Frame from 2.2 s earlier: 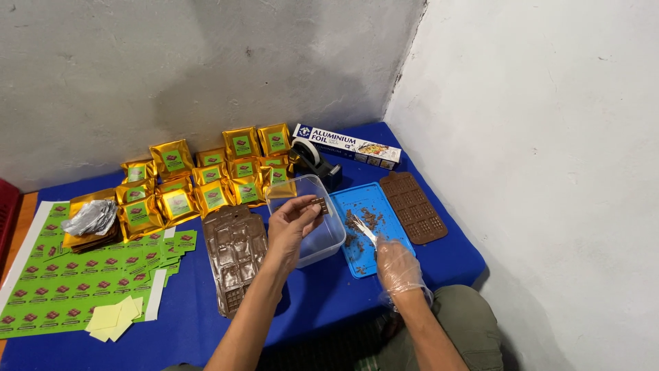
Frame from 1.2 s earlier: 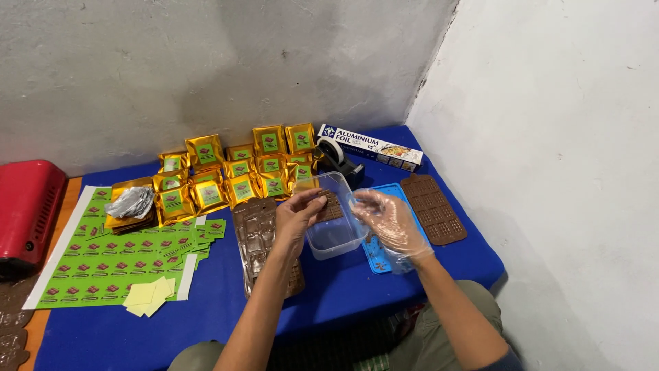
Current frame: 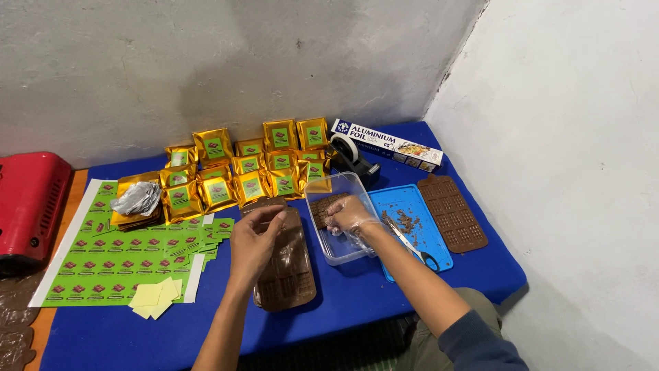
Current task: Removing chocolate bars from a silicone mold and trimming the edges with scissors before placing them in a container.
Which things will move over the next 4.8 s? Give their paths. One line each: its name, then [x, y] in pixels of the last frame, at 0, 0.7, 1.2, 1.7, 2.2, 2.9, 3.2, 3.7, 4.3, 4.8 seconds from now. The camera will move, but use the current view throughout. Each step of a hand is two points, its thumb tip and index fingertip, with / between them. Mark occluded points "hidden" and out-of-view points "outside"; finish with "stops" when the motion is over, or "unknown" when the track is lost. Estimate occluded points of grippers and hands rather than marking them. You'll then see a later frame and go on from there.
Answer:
brown silicone mold with chocolate: [285, 264] [285, 264] [285, 264] [285, 264] [285, 264] [285, 264] [273, 264] stops
left hand: [285, 216]/[282, 207] [282, 210]/[280, 202] [282, 205]/[281, 198] [282, 205]/[280, 199] [280, 205]/[278, 197] [260, 236]/[251, 230] [258, 269]/[251, 263] [259, 273]/[253, 263] [258, 263]/[257, 260] [259, 262]/[263, 257]
right hand: [327, 222]/[327, 213] [323, 222]/[325, 214] [323, 235]/[325, 220] [328, 229]/[326, 215] [330, 227]/[324, 213] [307, 231]/[307, 220] [303, 276]/[299, 252] [291, 277]/[294, 253] [289, 274]/[290, 247] [276, 272]/[293, 237]

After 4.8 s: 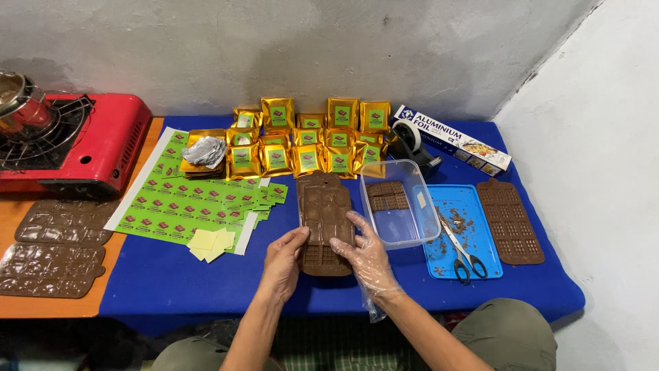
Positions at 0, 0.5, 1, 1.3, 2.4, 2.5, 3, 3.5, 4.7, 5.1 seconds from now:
left hand: [308, 230]/[310, 227] [312, 232]/[309, 228] [312, 231]/[307, 228] [311, 231]/[307, 228] [308, 235]/[309, 230] [308, 234]/[308, 231] [312, 240]/[307, 231] [317, 250]/[307, 229] [308, 223]/[313, 233] [310, 223]/[315, 231]
right hand: [328, 241]/[346, 212] [313, 240]/[346, 203] [317, 239]/[351, 207] [315, 238]/[348, 212] [314, 237]/[347, 211] [313, 238]/[344, 210] [317, 239]/[347, 212] [321, 241]/[344, 212] [316, 239]/[339, 213] [314, 237]/[338, 212]

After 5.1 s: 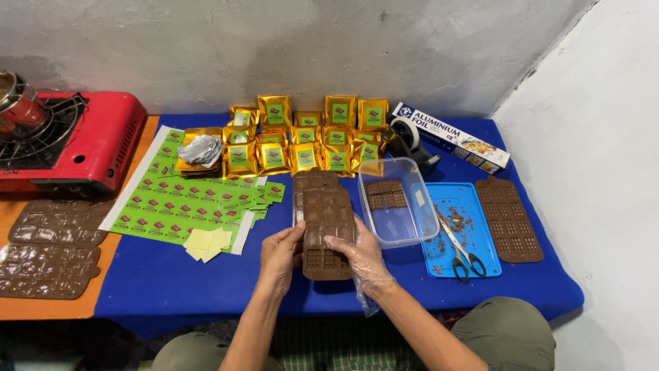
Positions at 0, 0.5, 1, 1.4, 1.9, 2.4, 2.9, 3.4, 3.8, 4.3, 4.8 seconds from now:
right hand: [310, 237]/[335, 211] [311, 237]/[336, 211] [311, 237]/[338, 211] [311, 237]/[338, 211] [314, 237]/[337, 211] [314, 237]/[337, 211] [312, 236]/[338, 210] [309, 233]/[338, 209] [309, 236]/[339, 210] [327, 268]/[352, 213] [314, 254]/[327, 197]

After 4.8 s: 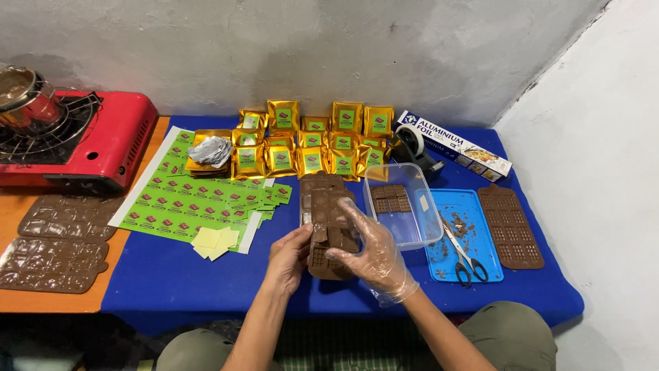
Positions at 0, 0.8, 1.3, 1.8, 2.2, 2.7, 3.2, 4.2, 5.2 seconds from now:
brown silicone mold with chocolate: [334, 231] [330, 233] [329, 233] [330, 233] [330, 233] [330, 233] [330, 233] [347, 224] [347, 224]
small chocolate bar: [320, 233] [321, 234] [321, 234] [321, 234] [321, 234] [321, 234] [325, 230] [480, 211] [477, 214]
left hand: [312, 228]/[313, 227] [314, 227]/[314, 226] [314, 225]/[315, 226] [314, 228]/[313, 225] [314, 230]/[312, 225] [313, 231]/[312, 224] [312, 232]/[312, 225] [338, 208]/[334, 202] [472, 219]/[471, 208]
right hand: [323, 253]/[337, 198] [314, 250]/[320, 201] [315, 249]/[320, 201] [313, 248]/[319, 200] [314, 248]/[319, 199] [314, 248]/[321, 198] [316, 245]/[327, 196] [478, 214]/[477, 202] [492, 207]/[480, 208]

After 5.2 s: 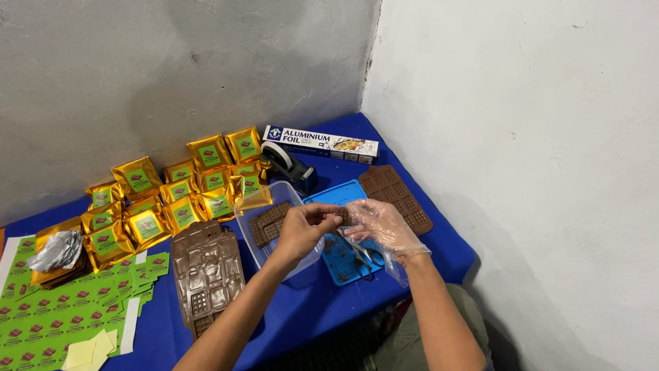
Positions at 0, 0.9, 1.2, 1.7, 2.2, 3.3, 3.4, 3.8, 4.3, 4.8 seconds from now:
black-handled scissors: [359, 250] [351, 243] [350, 244] [343, 241] [345, 241] [351, 236] [353, 234] [357, 230] stops
small chocolate bar: [343, 215] [332, 208] [325, 207] [313, 199] [314, 200] [319, 207] [322, 210] hidden hidden hidden
left hand: [340, 221]/[339, 210] [332, 211]/[328, 197] [325, 209]/[321, 199] [315, 201]/[312, 190] [316, 203]/[312, 192] [320, 208]/[319, 197] [323, 210]/[323, 200] [330, 229]/[355, 216] [321, 223]/[348, 208] [314, 221]/[341, 197]
right hand: [346, 207]/[345, 207] [366, 255]/[367, 255] [357, 263]/[362, 255] [334, 256]/[343, 247] [335, 255]/[346, 245] [350, 257]/[355, 242] [352, 256]/[357, 241] [359, 254]/[363, 236] stops

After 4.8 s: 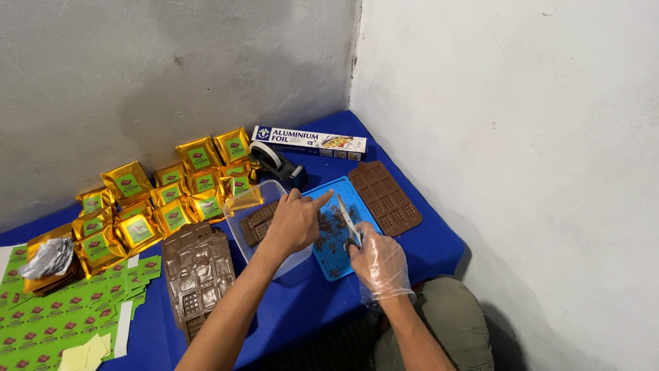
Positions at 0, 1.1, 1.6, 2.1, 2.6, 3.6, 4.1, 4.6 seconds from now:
black-handled scissors: [351, 228] [345, 234] [335, 230] stops
left hand: [305, 218]/[331, 194] [316, 210]/[320, 195] [310, 206]/[308, 198] [312, 206]/[309, 200] [314, 206]/[310, 200] [314, 207]/[311, 201] [312, 202]/[306, 194] [311, 202]/[304, 199]
right hand: [353, 249]/[357, 233] [333, 237]/[342, 229] [331, 239]/[333, 238] [328, 244]/[332, 243] [326, 246]/[329, 243] [326, 250]/[330, 242] [328, 240]/[333, 241] [324, 245]/[327, 242]

